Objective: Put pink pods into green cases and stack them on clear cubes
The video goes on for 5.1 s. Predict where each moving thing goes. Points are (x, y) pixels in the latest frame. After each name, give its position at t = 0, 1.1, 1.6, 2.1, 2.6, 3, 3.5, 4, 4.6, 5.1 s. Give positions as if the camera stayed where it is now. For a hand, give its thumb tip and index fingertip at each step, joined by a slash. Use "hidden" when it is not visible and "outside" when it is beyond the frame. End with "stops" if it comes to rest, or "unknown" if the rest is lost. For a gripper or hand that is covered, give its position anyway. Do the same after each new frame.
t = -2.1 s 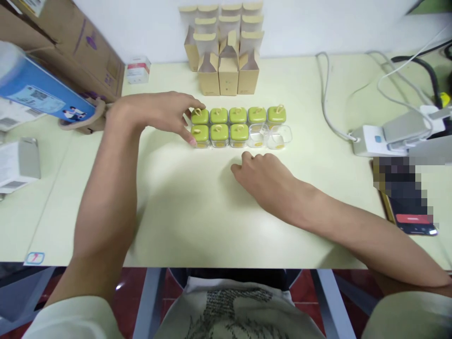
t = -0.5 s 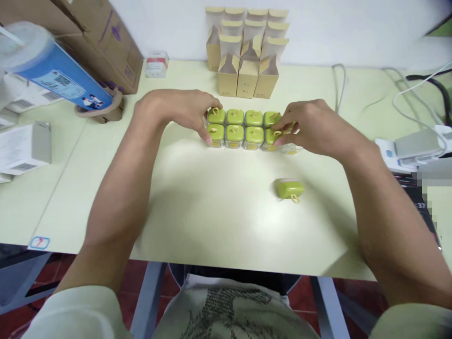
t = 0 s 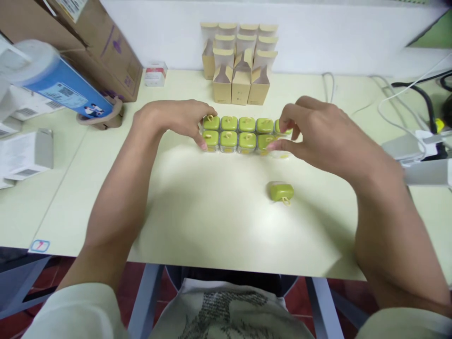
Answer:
green case with loop: (280, 192) (286, 142) (284, 144) stops
left hand: (217, 149)/(216, 122) (219, 148)/(218, 124) (210, 149)/(217, 125) (205, 149)/(218, 109) (219, 126)/(217, 112) (222, 137)/(225, 109) (194, 87)/(215, 102) (203, 87)/(218, 106) (209, 91)/(223, 111) (206, 87)/(221, 109)
right hand: (273, 145)/(276, 138) (286, 147)/(275, 141) (288, 145)/(280, 146) (280, 150)/(290, 119) (264, 158)/(263, 114) (276, 162)/(276, 106) (282, 114)/(278, 97) (298, 107)/(282, 105) (287, 112)/(272, 105) (289, 117)/(270, 102)

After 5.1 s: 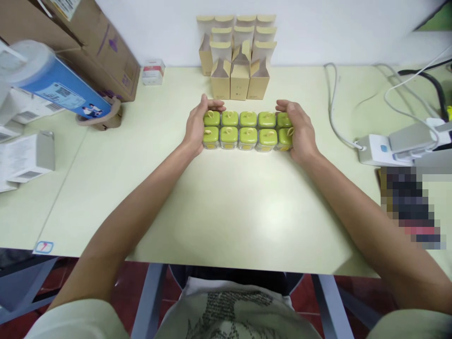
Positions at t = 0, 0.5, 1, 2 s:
left hand: (203, 82)/(219, 105) (176, 72)/(201, 88) (186, 83)/(212, 95) (195, 81)/(211, 104)
right hand: (290, 108)/(270, 96) (329, 87)/(310, 74) (312, 84)/(284, 101) (307, 88)/(278, 113)

